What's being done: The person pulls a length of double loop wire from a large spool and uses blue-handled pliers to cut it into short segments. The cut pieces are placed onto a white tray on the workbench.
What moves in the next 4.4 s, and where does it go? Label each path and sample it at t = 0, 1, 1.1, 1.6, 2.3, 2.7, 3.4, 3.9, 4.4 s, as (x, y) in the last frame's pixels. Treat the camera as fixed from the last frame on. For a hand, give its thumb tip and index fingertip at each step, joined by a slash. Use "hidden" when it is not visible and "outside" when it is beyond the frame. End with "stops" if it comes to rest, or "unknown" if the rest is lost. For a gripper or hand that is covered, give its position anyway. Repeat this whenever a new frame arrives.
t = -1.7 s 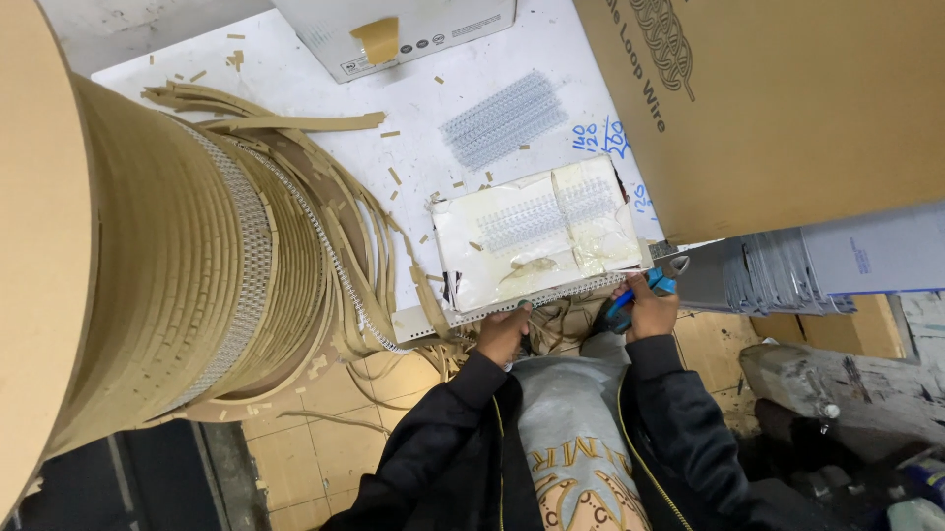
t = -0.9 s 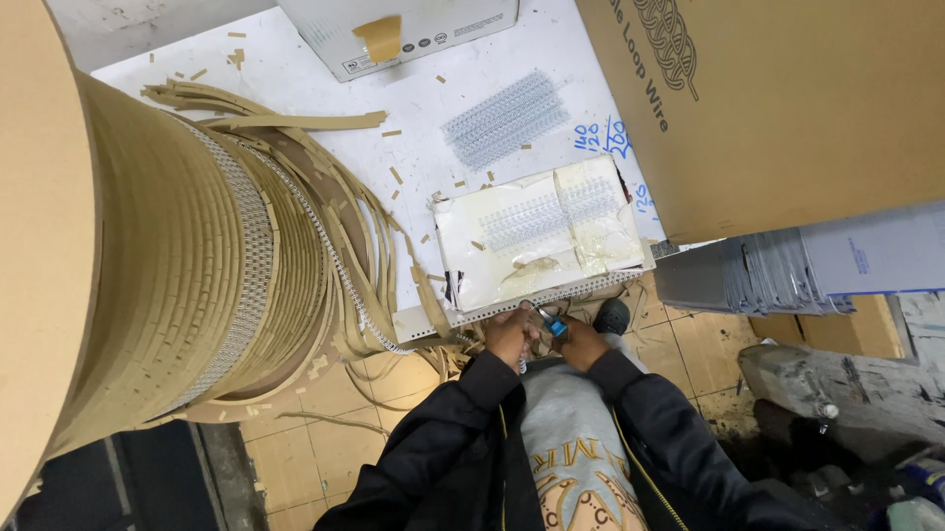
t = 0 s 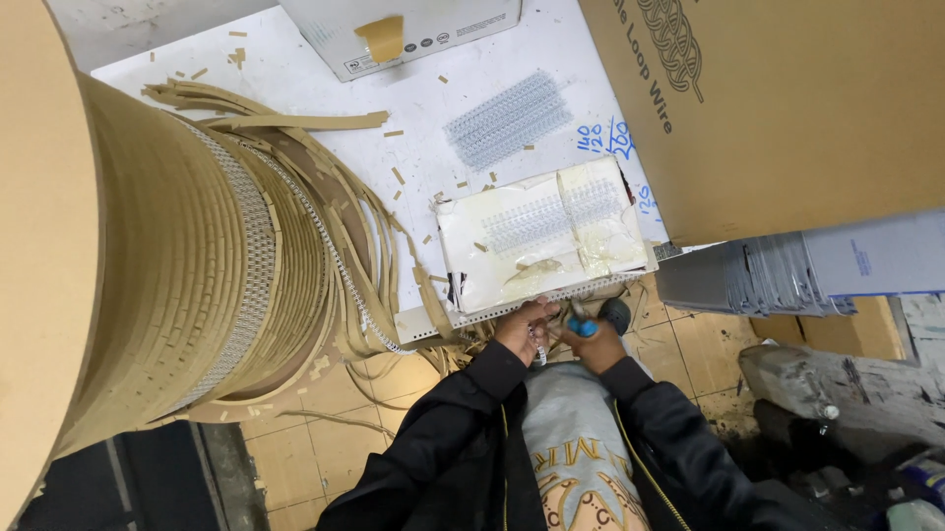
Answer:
blue-handled pliers: (583, 324) (639, 245) (639, 248) (582, 339) (623, 305) (633, 300) (642, 289) (596, 327) (555, 318)
long strand of double loop wire: (537, 348) (520, 336) (520, 336) (547, 362) (577, 317) (577, 315) (522, 310) (525, 313) (524, 335)
short cut wire segment: (594, 288) (552, 240) (552, 240) hidden hidden hidden hidden hidden hidden
left hand: (548, 304)/(548, 308) (508, 275)/(502, 244) (505, 276)/(498, 245) (555, 303)/(572, 309) (583, 333)/(581, 348) (579, 339)/(572, 354) (526, 311)/(528, 337) (528, 305)/(537, 325) (529, 307)/(538, 313)
right hand: (561, 327)/(572, 344) (622, 230)/(602, 229) (621, 231)/(601, 230) (534, 352)/(537, 341) (600, 295)/(602, 291) (609, 286)/(613, 289) (619, 267)/(620, 277) (574, 333)/(577, 333) (557, 331)/(553, 309)

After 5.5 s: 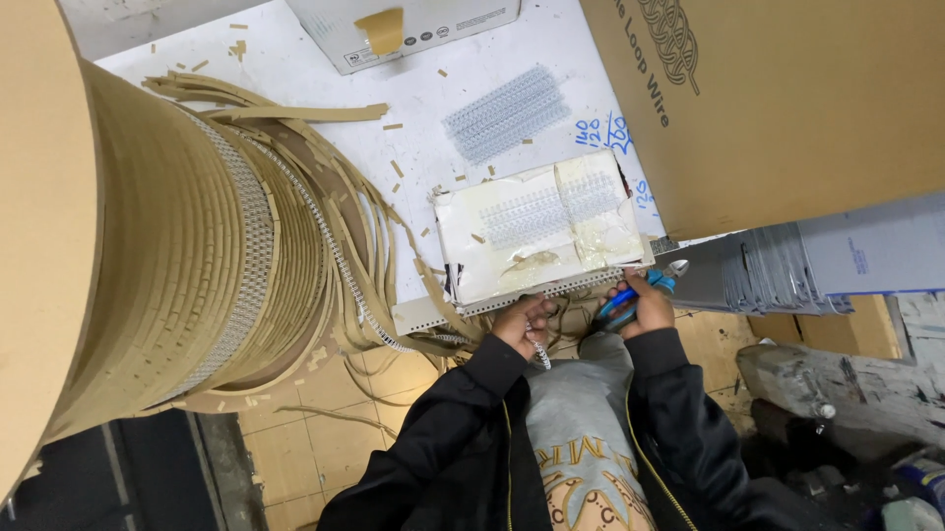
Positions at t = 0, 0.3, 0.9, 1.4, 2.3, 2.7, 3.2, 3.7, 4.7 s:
blue-handled pliers: (645, 288) (674, 285) (638, 243) (573, 329) (649, 286) (570, 318) (553, 316) (628, 296) (632, 244)
long strand of double loop wire: (537, 347) (529, 367) (511, 330) (544, 354) (523, 303) (525, 329) (527, 331) (529, 337) (519, 333)
short cut wire segment: (582, 285) (601, 296) (548, 240) hidden hidden hidden hidden hidden hidden
short cut wire segment: hidden hidden hidden hidden hidden hidden hidden (582, 284) (550, 240)
left hand: (543, 297)/(546, 299) (548, 316)/(554, 305) (489, 265)/(497, 244) (557, 282)/(572, 304) (528, 300)/(529, 329) (531, 300)/(541, 307) (539, 296)/(540, 304) (545, 297)/(536, 304) (511, 276)/(503, 243)
right hand: (627, 264)/(625, 277) (650, 263)/(642, 271) (617, 227)/(599, 220) (538, 340)/(539, 332) (620, 265)/(627, 272) (563, 333)/(564, 318) (543, 328)/(553, 321) (611, 278)/(607, 294) (613, 234)/(596, 230)

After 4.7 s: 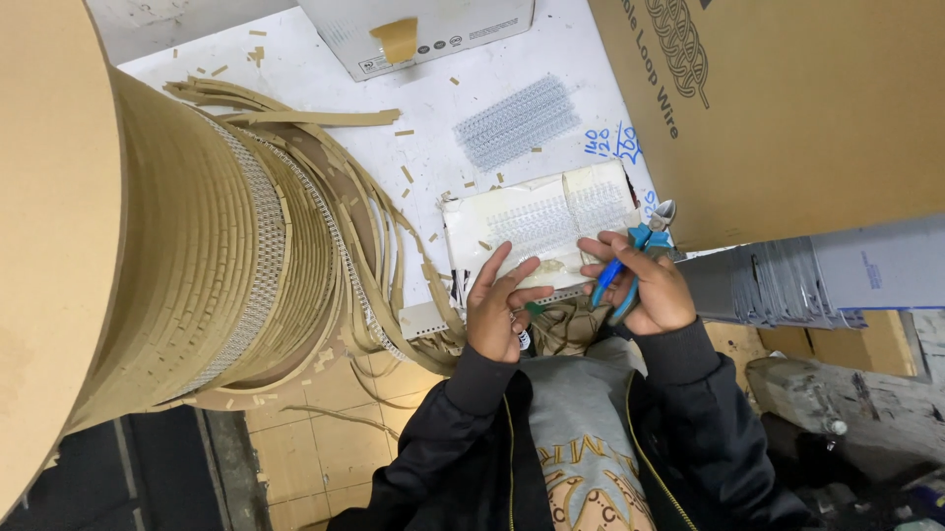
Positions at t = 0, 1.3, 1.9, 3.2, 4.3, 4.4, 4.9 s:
blue-handled pliers: (635, 252) (658, 289) (605, 322) (646, 300) (653, 270) (647, 263) (575, 344)
long strand of double loop wire: (521, 338) (536, 310) (525, 317) (538, 341) (509, 336) (507, 338) (479, 358)
short cut wire segment: hidden hidden hidden (587, 292) (555, 247) (555, 247) hidden
left hand: (514, 281)/(507, 248) (530, 327)/(528, 346) (532, 304)/(539, 327) (551, 303)/(544, 310) (507, 268)/(498, 243) (501, 272)/(493, 244) (546, 313)/(559, 301)
right hand: (616, 241)/(599, 237) (628, 273)/(640, 277) (583, 313)/(584, 324) (627, 279)/(617, 292) (631, 256)/(617, 248) (626, 251)/(612, 242) (540, 360)/(536, 346)

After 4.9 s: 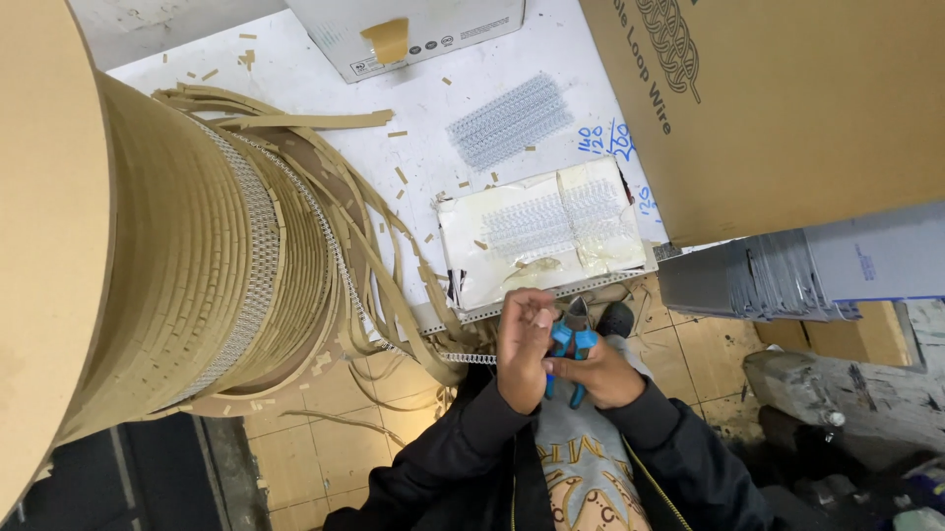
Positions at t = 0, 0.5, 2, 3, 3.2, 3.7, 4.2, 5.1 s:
blue-handled pliers: (571, 342) (595, 350) (612, 305) (598, 363) (609, 362) (548, 362) (548, 368) (538, 372)
long strand of double loop wire: (475, 358) (516, 365) (525, 323) (423, 488) (370, 501) (506, 357) (497, 355) (484, 362)
batch of cut wire segments: (551, 220) (554, 195) (514, 113) (518, 129) stops
bunch of brown paper strips: (378, 265) (378, 265) (378, 265) (378, 265) (378, 265) (378, 265) (371, 272) (533, 352)
left hand: (542, 312)/(554, 300) (571, 223)/(547, 176) (529, 140)/(506, 83) (391, 457)/(398, 430) (387, 479)/(401, 455) (466, 366)/(417, 352) (376, 310)/(377, 308) (567, 476)/(571, 390)
right hand: (538, 359)/(533, 345) (561, 357)/(558, 350) (576, 305)/(570, 307) (578, 389)/(554, 388) (589, 378)/(563, 379) (526, 381)/(519, 383) (525, 386)/(526, 394) (526, 377)/(514, 380)

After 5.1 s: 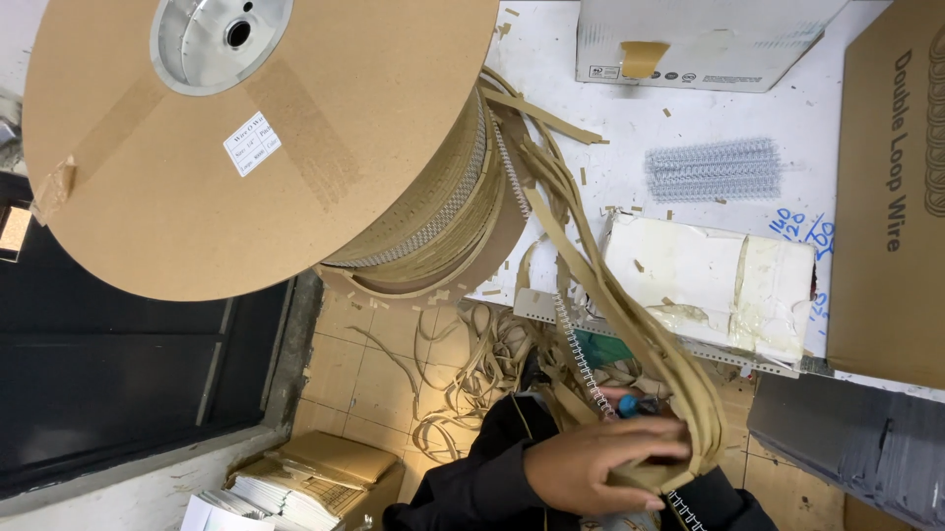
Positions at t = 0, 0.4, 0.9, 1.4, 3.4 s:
blue-handled pliers: (631, 404) (636, 418) (659, 411) (664, 418) (649, 421)
long strand of double loop wire: (583, 369) (586, 374) (623, 384) (620, 385) hidden
bunch of brown paper strips: (664, 376) (672, 390) (438, 363) (488, 397) (570, 358)
left hand: (657, 494)/(683, 428) (667, 482)/(655, 491) (381, 436)/(387, 456) (463, 436)/(442, 410) outside
right hand: (618, 402)/(601, 400) (641, 433)/(603, 398) (633, 406)/(619, 393) (635, 418)/(617, 394) (631, 408)/(620, 392)

